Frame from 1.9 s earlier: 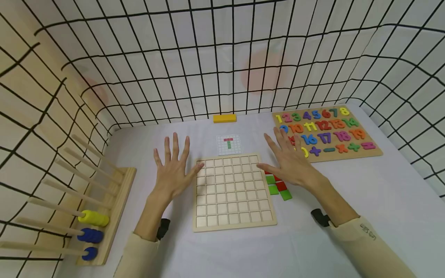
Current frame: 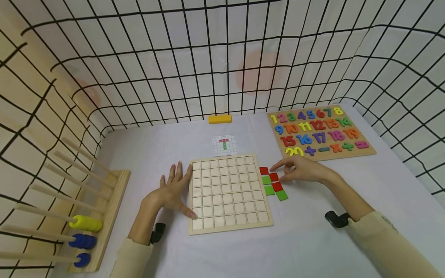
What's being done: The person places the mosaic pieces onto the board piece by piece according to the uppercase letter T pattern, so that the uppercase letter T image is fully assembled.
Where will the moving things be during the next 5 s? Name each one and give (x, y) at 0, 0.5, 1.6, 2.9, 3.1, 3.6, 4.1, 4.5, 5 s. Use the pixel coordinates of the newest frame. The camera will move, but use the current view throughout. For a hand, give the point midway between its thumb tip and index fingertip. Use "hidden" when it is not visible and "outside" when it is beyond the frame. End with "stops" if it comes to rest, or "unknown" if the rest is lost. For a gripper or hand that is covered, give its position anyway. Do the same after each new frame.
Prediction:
red square mosaic tile: (274, 178) (274, 177) (271, 170) (235, 169) stops
right hand: (278, 176) (278, 176) (275, 170) (239, 169) (238, 169) (237, 169) (237, 169) (242, 167) (266, 172)

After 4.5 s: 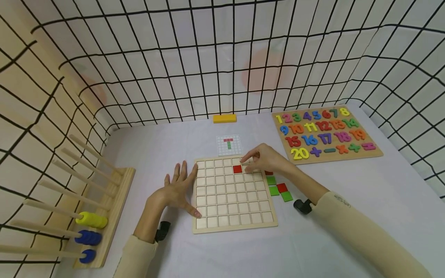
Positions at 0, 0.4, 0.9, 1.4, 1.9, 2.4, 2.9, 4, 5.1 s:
red square mosaic tile: (282, 188) (282, 188) (282, 188) (283, 183) (282, 183) (282, 181) (276, 170) (229, 168) (228, 170)
right hand: (246, 167) (271, 173) (284, 183) (286, 181) (288, 182) (288, 182) (281, 170) (233, 170) (233, 168)

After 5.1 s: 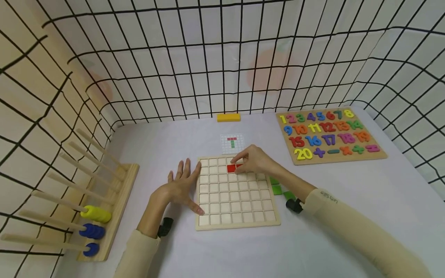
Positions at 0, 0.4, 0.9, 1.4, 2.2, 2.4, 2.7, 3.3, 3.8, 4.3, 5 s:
red square mosaic tile: (272, 170) (272, 170) (272, 170) (272, 170) (272, 168) (269, 165) (248, 163) (224, 168) stops
right hand: (237, 167) (264, 161) (279, 169) (277, 170) (277, 169) (273, 165) (252, 164) (228, 169) (226, 170) (227, 169) (279, 178)

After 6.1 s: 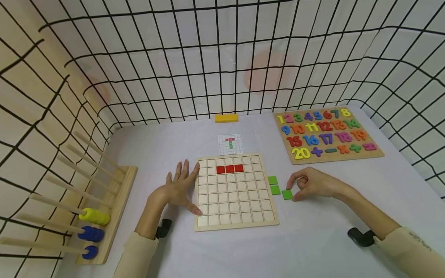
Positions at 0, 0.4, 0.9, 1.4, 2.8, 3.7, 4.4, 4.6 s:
green square mosaic tile: (287, 195) (285, 189) (252, 177) (231, 176) stops
right hand: (292, 193) (290, 188) (257, 176) (237, 176) (237, 176) (275, 178) stops

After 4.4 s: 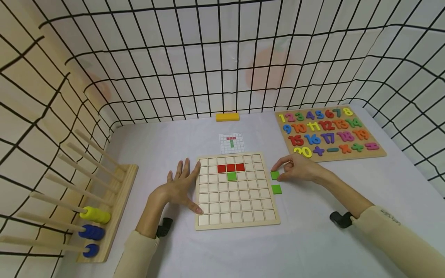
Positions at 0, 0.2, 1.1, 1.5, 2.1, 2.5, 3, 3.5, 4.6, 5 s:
green square mosaic tile: (275, 175) (275, 175) (254, 179) (236, 186) stops
right hand: (278, 176) (279, 176) (256, 179) (238, 187) (235, 188) (235, 187) (235, 186) (235, 187) (281, 186) (280, 190)

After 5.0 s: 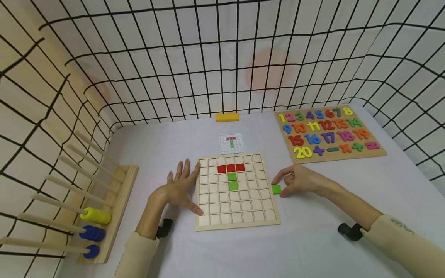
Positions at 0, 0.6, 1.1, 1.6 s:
green square mosaic tile: (277, 189) (278, 188) (246, 186) hidden
right hand: (280, 190) (280, 187) (250, 187) unknown

